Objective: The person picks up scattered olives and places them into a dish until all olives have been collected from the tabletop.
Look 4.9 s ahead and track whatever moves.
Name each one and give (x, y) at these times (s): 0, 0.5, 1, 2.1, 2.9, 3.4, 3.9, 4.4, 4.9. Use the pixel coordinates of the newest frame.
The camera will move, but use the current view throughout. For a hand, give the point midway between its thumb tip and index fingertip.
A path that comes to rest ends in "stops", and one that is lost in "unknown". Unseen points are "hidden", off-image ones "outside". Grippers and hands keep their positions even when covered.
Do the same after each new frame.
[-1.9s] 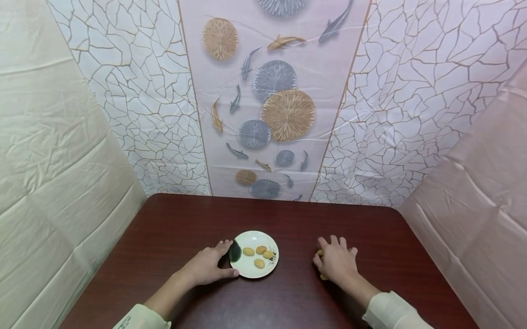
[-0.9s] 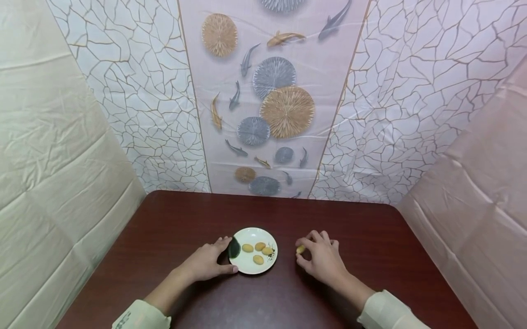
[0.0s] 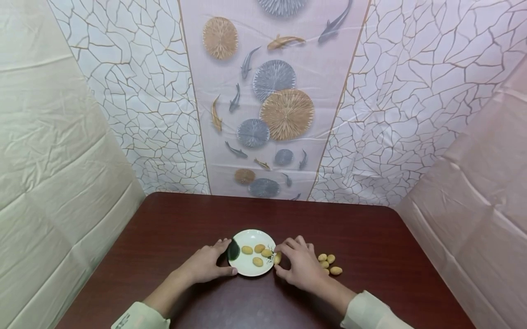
yellow olive: (278, 259) (270, 262) (264, 263) stops
right hand: (280, 258) (273, 262) (270, 262) (288, 264) (309, 266) (318, 270) stops

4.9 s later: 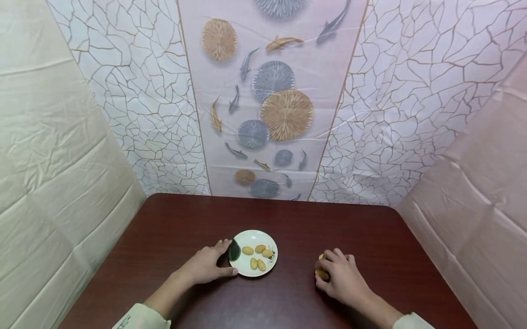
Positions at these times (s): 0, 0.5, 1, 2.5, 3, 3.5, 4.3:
yellow olive: (322, 273) (313, 268) (300, 263) (277, 258) (270, 258) (266, 258) (265, 258)
right hand: (321, 273) (313, 268) (299, 261) (277, 259) (272, 259) (270, 257) (284, 259)

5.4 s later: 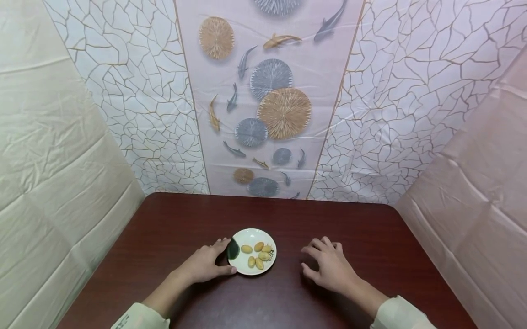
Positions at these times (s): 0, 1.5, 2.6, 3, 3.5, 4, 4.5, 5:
yellow olive: hidden (322, 258) (316, 256) (305, 255) (292, 256) (281, 258) (272, 259) (269, 260)
right hand: (306, 257) (320, 257) (316, 257) (306, 256) (294, 256) (283, 257) (275, 258) (272, 259)

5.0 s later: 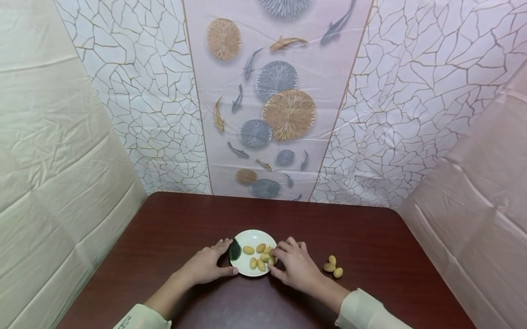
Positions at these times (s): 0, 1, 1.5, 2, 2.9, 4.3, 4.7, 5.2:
yellow olive: (329, 267) (329, 267) (329, 267) (329, 267) (329, 267) (326, 268) (320, 267) (307, 265)
right hand: (274, 260) (285, 260) (299, 264) (308, 264) (319, 264) (325, 268) (318, 266) (305, 262)

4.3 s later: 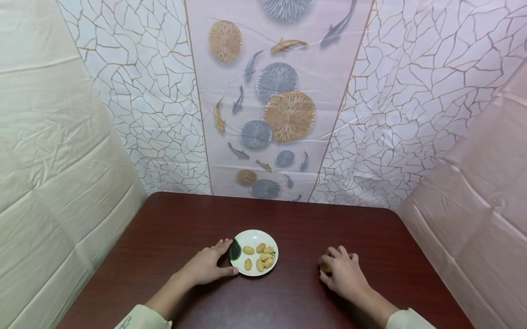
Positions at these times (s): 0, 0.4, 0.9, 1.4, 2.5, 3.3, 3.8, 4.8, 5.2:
yellow olive: (326, 268) (320, 266) (307, 264) (290, 264) (268, 258) (260, 256) (256, 255) stops
right hand: (324, 268) (318, 265) (305, 262) (289, 263) (267, 258) (259, 257) (257, 256) (256, 252) (263, 253)

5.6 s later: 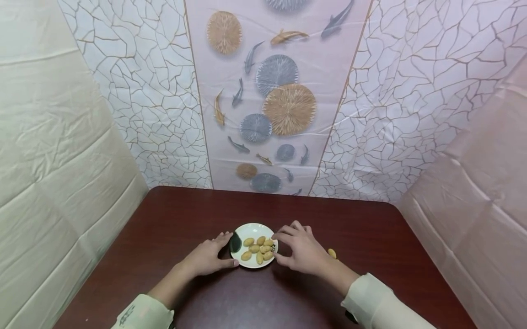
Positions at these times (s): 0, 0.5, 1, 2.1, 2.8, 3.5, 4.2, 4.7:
yellow olive: (332, 253) hidden hidden hidden (332, 253) (330, 252) (315, 251) (298, 247)
right hand: (278, 246) (291, 249) (305, 254) (327, 256) (333, 252) (330, 253) (316, 253) (300, 248)

